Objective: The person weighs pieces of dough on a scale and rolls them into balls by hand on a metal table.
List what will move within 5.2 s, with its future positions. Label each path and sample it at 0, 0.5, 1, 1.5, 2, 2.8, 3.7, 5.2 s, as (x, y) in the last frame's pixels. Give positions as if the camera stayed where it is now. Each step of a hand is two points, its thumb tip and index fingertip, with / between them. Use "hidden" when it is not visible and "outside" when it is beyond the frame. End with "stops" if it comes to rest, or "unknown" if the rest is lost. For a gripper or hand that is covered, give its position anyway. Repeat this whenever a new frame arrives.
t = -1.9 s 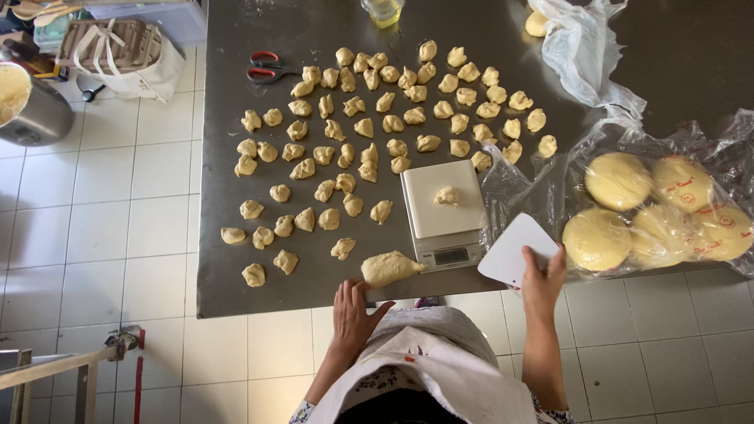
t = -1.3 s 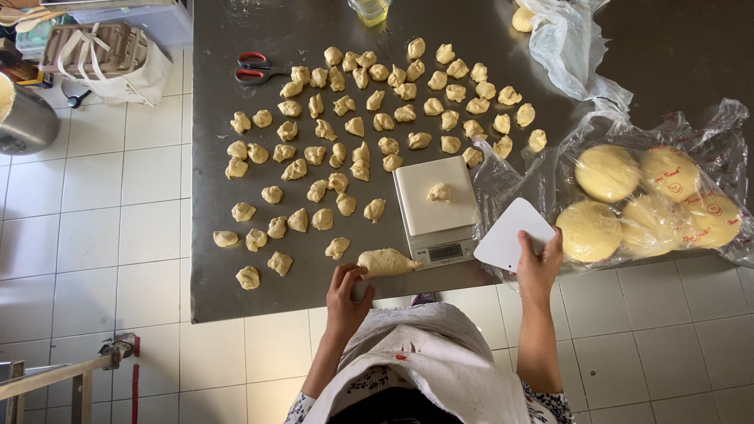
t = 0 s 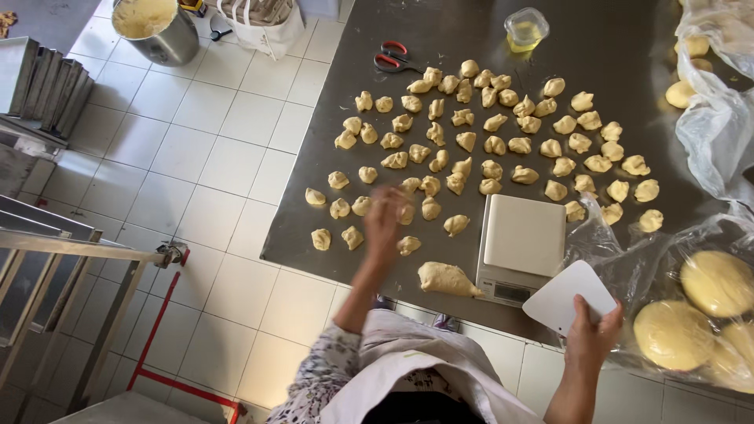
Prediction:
white plastic dough scraper: (568, 299) (566, 293) (553, 296) (473, 298) (437, 268) (596, 325) (597, 321) (624, 332)
long lump of dough: (447, 279) (447, 279) (452, 280) (446, 279) (468, 282) (454, 286) (451, 279) (465, 286)
left hand: (395, 201)/(406, 202) (369, 196)/(356, 173) (428, 285)/(429, 266) (436, 287)/(434, 275) (423, 287)/(422, 276) (450, 305)/(433, 274) (420, 280)/(417, 263) (508, 249)/(508, 213)
right hand: (579, 295)/(596, 293) (576, 292)/(595, 288) (562, 293)/(580, 287) (476, 294)/(493, 283) (437, 279)/(448, 261) (611, 327)/(626, 324) (612, 323)/(630, 320) (640, 333)/(662, 331)

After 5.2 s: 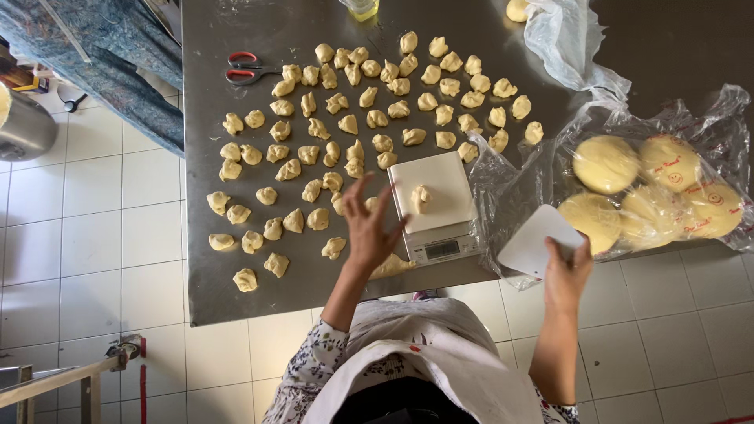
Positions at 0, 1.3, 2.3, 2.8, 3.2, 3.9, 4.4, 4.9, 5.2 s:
white plastic dough scraper: (538, 241) (570, 240) (461, 247) (526, 242) (535, 246) (509, 237) (516, 246) (433, 260) (378, 279)
small dough piece: (419, 198) (421, 196) (417, 200) (417, 200) (417, 200) (378, 212) (422, 198) stops
left hand: (410, 215)/(394, 183) (430, 211)/(414, 200) (371, 244)/(365, 238) (371, 262)/(352, 246) (398, 199)/(391, 184) (390, 222)/(386, 197) (417, 232)/(416, 195) (363, 279)/(355, 273) (361, 280)/(351, 265)
right hand: (549, 237)/(565, 227) (581, 236)/(601, 224) (461, 240)/(459, 219) (529, 232)/(536, 219) (540, 238)/(547, 227) (513, 230)/(520, 214) (520, 240)/(529, 227) (433, 251)/(436, 243) (381, 279)/(386, 265)

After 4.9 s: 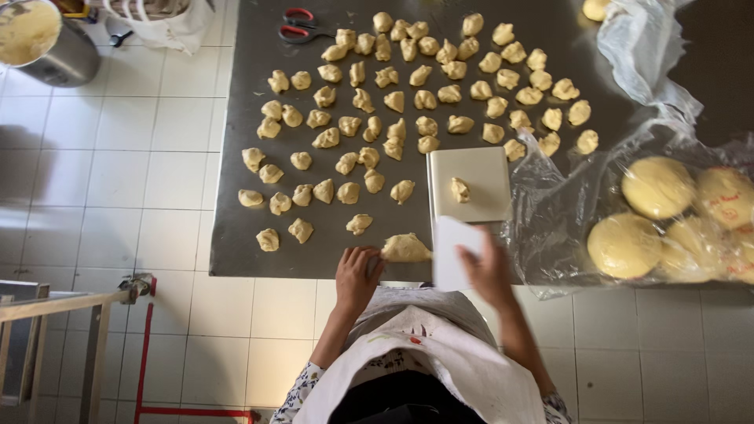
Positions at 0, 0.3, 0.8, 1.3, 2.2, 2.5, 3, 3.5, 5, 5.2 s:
white plastic dough scraper: (456, 253) (397, 263) (393, 261) (385, 246) (533, 234) (517, 225) (494, 231) (471, 237) (531, 252) (418, 265)
small dough piece: (459, 190) (459, 190) (459, 190) (459, 190) (324, 153) (281, 141) stops
small dough piece: hidden hidden hidden hidden hidden hidden hidden (382, 224) (463, 182) (463, 182)
left hand: (383, 261)/(377, 253) (381, 261)/(374, 245) (376, 262)/(368, 248) (368, 258)/(363, 251) (285, 147)/(300, 148) (308, 161)/(284, 144) (393, 274)/(390, 253) (375, 241)/(372, 219) (379, 259)/(376, 250) (379, 260)/(375, 251)
right hand: (458, 245)/(461, 237) (401, 264)/(408, 250) (395, 266)/(401, 249) (388, 248)/(395, 234) (542, 227)/(559, 220) (527, 221)/(547, 211) (400, 268)/(397, 246) (477, 228)/(487, 218) (543, 247)/(552, 246) (423, 257)/(433, 244)

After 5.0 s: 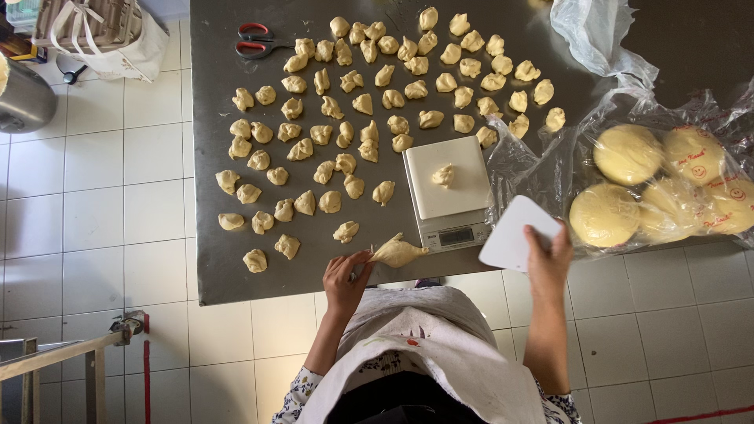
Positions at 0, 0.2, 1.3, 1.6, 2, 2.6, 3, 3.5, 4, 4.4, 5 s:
white plastic dough scraper: (518, 234) (410, 263) (502, 241) (497, 230) (432, 257) (400, 237) (527, 224) (548, 232) (544, 234) (541, 236) (384, 252)
small dough piece: (443, 175) (443, 175) (411, 176) (307, 179) stops
left hand: (371, 261)/(367, 253) (371, 263)/(366, 255) (405, 180)/(410, 171) (316, 176)/(300, 162) (392, 274)/(386, 249) (382, 261)/(379, 252) (457, 191)/(448, 171) (391, 260)/(398, 245) (391, 256)/(390, 246) (387, 255)/(383, 249) (373, 261)/(368, 254)
right hand: (529, 228)/(537, 226) (415, 253)/(423, 240) (509, 233)/(524, 222) (501, 223)/(515, 214) (432, 250)/(441, 238) (400, 230)/(409, 219) (540, 218)/(554, 213) (561, 227)/(577, 221) (557, 230)/(570, 224) (555, 230)/(568, 225) (388, 262)/(391, 241)

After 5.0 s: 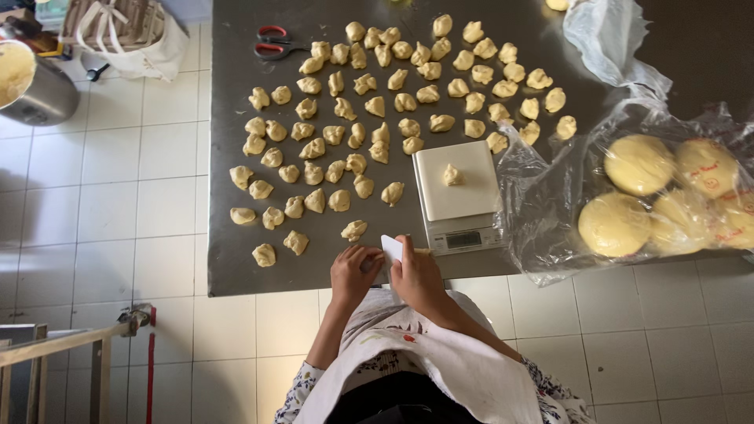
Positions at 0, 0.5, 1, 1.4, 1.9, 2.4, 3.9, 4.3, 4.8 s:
white plastic dough scraper: (392, 251) (447, 240) (556, 248) (584, 240) (590, 248) (530, 227) (541, 220) (512, 218) (464, 237)
small dough piece: (451, 175) (451, 175) (451, 175) (451, 175) (455, 173) (453, 176) hidden (246, 243) (243, 237)
left hand: (381, 259)/(377, 252) (380, 240)/(383, 230) (437, 193)/(425, 153) (429, 181)/(420, 157) (450, 190)/(452, 170) (456, 184)/(455, 175) (447, 196)/(447, 188) (269, 247)/(242, 239) (412, 266)/(416, 247)
right hand: (396, 261)/(400, 240) (451, 233)/(464, 218) (567, 245)/(587, 233) (598, 237)/(620, 228) (605, 245)/(625, 235) (538, 223)/(553, 214) (551, 212)/(565, 200) (521, 210)/(532, 198) (464, 229)/(471, 215)

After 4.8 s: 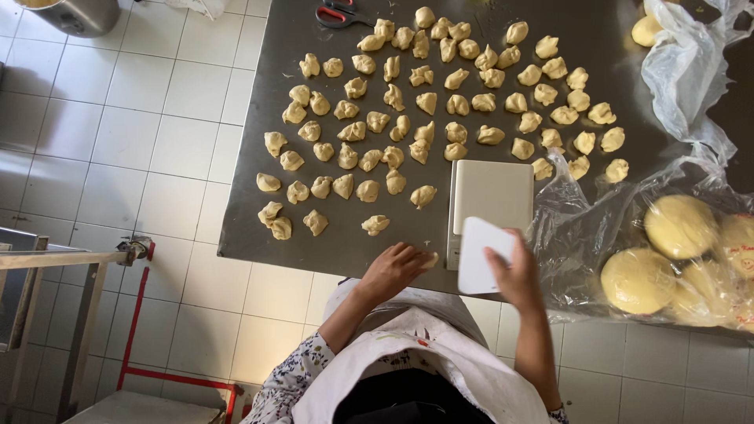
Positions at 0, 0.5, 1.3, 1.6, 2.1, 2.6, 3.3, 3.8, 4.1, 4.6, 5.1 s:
white plastic dough scraper: (485, 256) (411, 254) (307, 19) (320, 0) outside hidden hidden hidden hidden hidden hidden
digital kitchen scale: (491, 212) (491, 212) (491, 212) (492, 229) (430, 74) outside outside stops
red-handled scissors: (342, 13) (342, 13) (342, 13) (342, 13) (342, 13) (336, 43) (293, 37) stops
long lump of dough: (426, 260) (386, 258) (289, 14) (303, 2) outside hidden hidden hidden hidden hidden hidden
small dough piece: (370, 44) (370, 44) (370, 44) (370, 44) (370, 44) (370, 44) (356, 44) (415, 128) (452, 178) (513, 265) hidden
small dough piece: (384, 29) (384, 29) (384, 29) (384, 29) (384, 29) (384, 29) (360, 30) (403, 254) hidden hidden hidden
left hand: (425, 273)/(434, 255) (392, 262)/(364, 238) (297, 4)/outside outside (345, 12)/outside (332, 76)/(335, 47) (346, 57)/(359, 24) (414, 253)/(407, 239) (438, 285)/(438, 276) (439, 243)/(432, 240) (464, 244)/(459, 242)
right hand: (488, 248)/(498, 235) (419, 253)/(428, 240) (427, 175)/(488, 142) (451, 220)/(519, 184) (406, 115)/(437, 21) (373, 39)/outside (369, 60)/(367, 53) (457, 248)/(458, 237) (445, 247)/(452, 240) (507, 233)/(510, 226) (479, 241)/(485, 225)

